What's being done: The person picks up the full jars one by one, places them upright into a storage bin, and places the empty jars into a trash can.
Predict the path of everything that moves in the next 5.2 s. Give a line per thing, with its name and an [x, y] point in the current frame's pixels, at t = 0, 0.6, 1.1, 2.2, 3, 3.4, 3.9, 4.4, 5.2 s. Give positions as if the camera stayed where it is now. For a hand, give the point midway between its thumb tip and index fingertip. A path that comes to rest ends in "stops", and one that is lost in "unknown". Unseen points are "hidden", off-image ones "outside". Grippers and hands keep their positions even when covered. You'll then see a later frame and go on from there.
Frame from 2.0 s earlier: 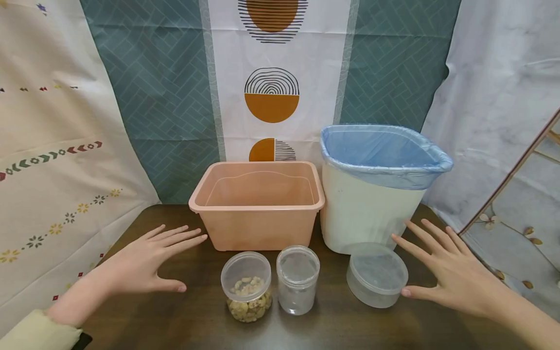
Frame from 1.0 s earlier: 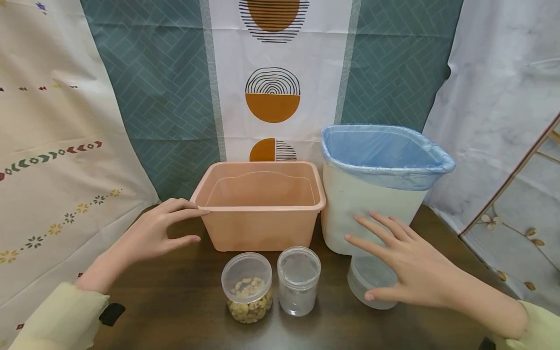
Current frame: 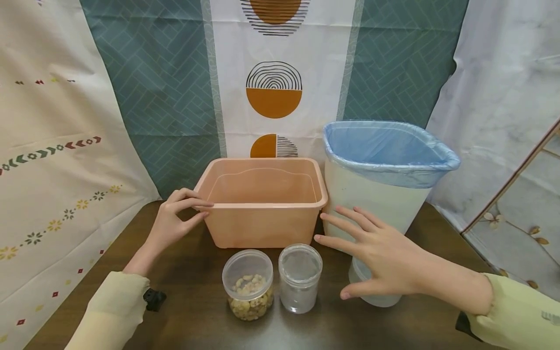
clear jar of nuts: [249, 286] [249, 286] [249, 286] [249, 286] [249, 287] [245, 281] [240, 248] [241, 205] [263, 158]
right hand: [326, 267] [302, 268] [273, 270] [236, 277] [240, 284] [238, 279] [232, 242] [237, 196] [258, 148]

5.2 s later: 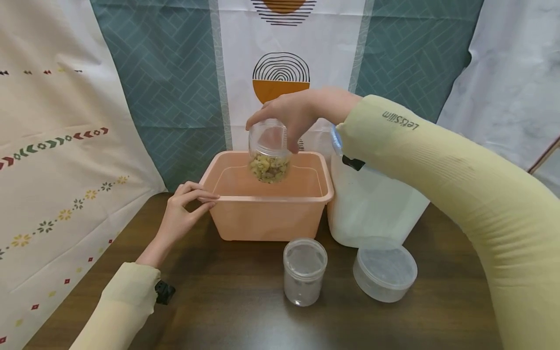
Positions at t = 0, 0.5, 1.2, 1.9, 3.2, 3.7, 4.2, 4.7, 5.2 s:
clear jar of nuts: [270, 152] [275, 156] [280, 179] [278, 183] [282, 189] stops
right hand: [265, 142] [270, 146] [278, 174] [274, 180] [273, 169] [268, 147] [288, 136] [323, 141] [374, 148]

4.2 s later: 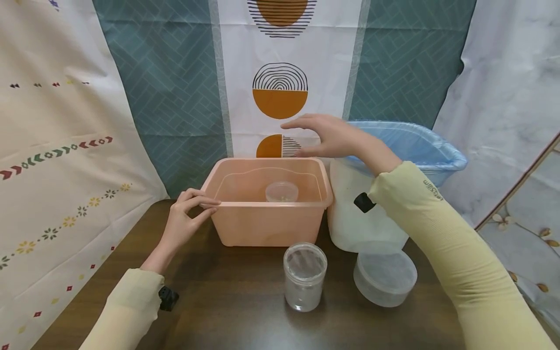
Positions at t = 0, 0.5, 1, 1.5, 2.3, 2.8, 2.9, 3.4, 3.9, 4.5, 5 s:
left hand: [213, 207] [213, 207] [213, 207] [213, 207] [212, 207] [213, 206] [213, 207] [214, 207] [214, 207] [251, 216] [279, 242]
right hand: [286, 142] [320, 146] [369, 153] [401, 164] [420, 172] [417, 164] stops

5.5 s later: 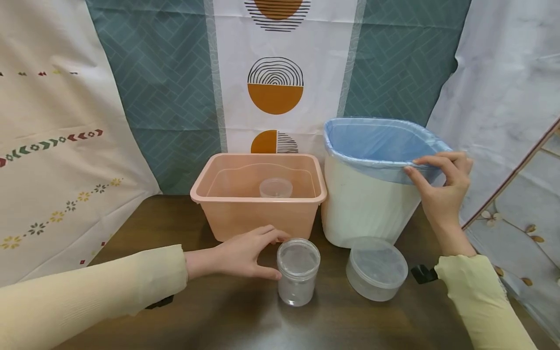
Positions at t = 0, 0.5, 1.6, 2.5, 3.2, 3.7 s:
tall empty clear jar: [297, 272] [297, 272] [289, 259] [290, 240] [299, 196] [301, 160]
left hand: [284, 258] [307, 262] [298, 253] [300, 229] [311, 185] [313, 146]

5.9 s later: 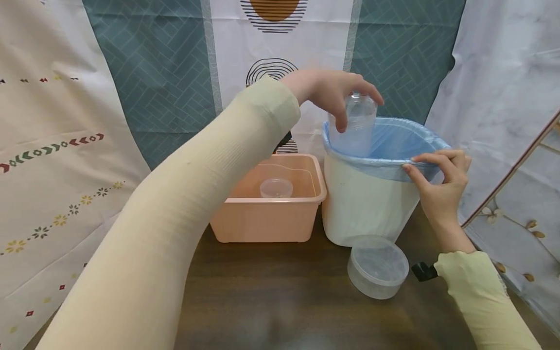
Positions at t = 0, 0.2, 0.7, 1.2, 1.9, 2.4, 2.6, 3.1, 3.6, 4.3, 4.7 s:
tall empty clear jar: [352, 124] [352, 130] [355, 139] [357, 143] [357, 144] [356, 144] hidden hidden hidden hidden hidden
left hand: [362, 118] [362, 124] [361, 137] [364, 143] [363, 144] [363, 144] [358, 141] [346, 158] [345, 173] [344, 192] [346, 216]
right hand: [409, 159] [409, 159] [408, 160] [408, 159] [408, 159] [407, 160] [407, 159] [408, 159] [410, 163] [432, 163] [430, 162]

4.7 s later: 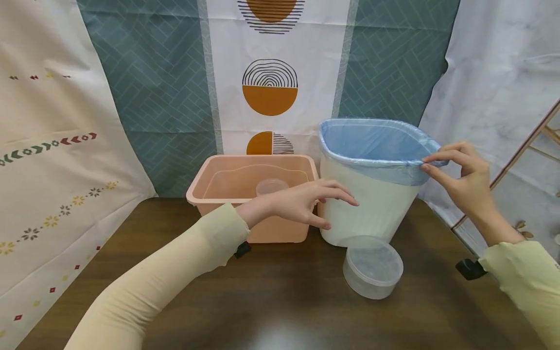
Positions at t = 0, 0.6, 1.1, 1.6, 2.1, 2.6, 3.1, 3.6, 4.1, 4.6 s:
wide shallow empty clear jar: [373, 267] [373, 267] [373, 267] [373, 267] [372, 268] [358, 276] [350, 282] [349, 283] [344, 285] [333, 274]
left hand: [343, 216] [362, 245] [370, 253] [383, 262] [382, 268] [369, 276] [361, 284] [361, 285] [354, 289] [341, 275]

